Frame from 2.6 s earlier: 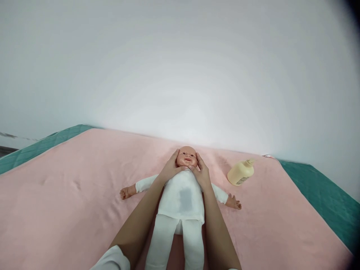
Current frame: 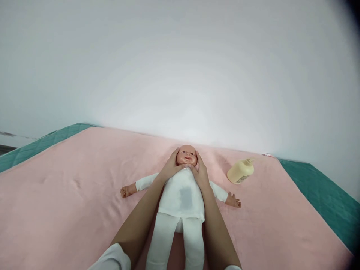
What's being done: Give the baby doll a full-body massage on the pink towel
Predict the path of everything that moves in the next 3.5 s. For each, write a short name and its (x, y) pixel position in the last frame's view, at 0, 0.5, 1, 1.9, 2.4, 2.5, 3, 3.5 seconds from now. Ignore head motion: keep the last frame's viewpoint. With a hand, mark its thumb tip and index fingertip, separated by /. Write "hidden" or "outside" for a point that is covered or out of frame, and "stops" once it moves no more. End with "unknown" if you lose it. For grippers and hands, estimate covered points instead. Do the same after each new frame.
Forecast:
left hand: (187, 165)/(179, 148) (185, 162)/(179, 148) (184, 160)/(179, 148) (180, 157)/(179, 149) (180, 157)/(179, 148) (180, 156)/(180, 148) (169, 149)/(172, 146) (162, 149)/(169, 149)
right hand: (190, 164)/(197, 151) (192, 164)/(197, 151) (194, 163)/(197, 152) (196, 161)/(198, 153) (199, 159)/(199, 152) (200, 159)/(200, 152) (206, 160)/(207, 152) (210, 166)/(209, 156)

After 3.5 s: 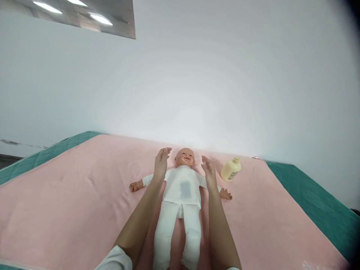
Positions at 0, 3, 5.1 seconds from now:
left hand: (166, 149)/(171, 150) (218, 158)/(220, 165) (192, 169)/(189, 155)
right hand: (204, 163)/(204, 156) (237, 167)/(238, 155) (201, 186)/(188, 165)

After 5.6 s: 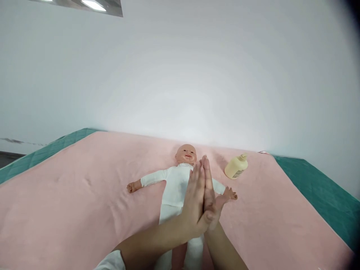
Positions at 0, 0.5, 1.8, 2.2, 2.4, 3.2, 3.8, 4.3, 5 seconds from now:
left hand: (214, 212)/(204, 170) (218, 210)/(215, 173) (176, 185)/(180, 177) (182, 190)/(186, 176) (181, 188)/(185, 176) (183, 196)/(191, 192) (188, 192)/(191, 176) (184, 183)/(182, 168) (176, 178)/(176, 168)
right hand: (216, 212)/(209, 169) (198, 189)/(209, 162) (189, 202)/(180, 191) (184, 195)/(180, 179) (184, 190)/(184, 173) (194, 181)/(195, 172) (195, 181)/(195, 172) (194, 182)/(195, 172) (191, 198)/(182, 190)

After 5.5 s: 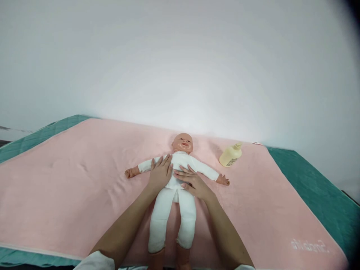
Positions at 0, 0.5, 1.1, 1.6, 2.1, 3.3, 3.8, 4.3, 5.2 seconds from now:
left hand: (171, 165)/(173, 156) (172, 166)/(173, 156) (173, 166)/(173, 156) (181, 181)/(183, 180) (181, 182)/(186, 170) (177, 169)/(176, 157) (172, 166)/(176, 157) (172, 166)/(176, 158) (179, 176)/(181, 160)
right hand: (179, 183)/(174, 176) (180, 179)/(180, 163) (184, 172)/(188, 159) unknown

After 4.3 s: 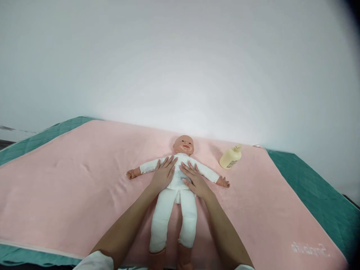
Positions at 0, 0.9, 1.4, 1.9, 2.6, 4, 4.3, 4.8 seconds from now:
left hand: (173, 167)/(177, 159) (180, 177)/(182, 161) (183, 188)/(189, 182) (181, 176)/(183, 163) (170, 166)/(171, 157) unknown

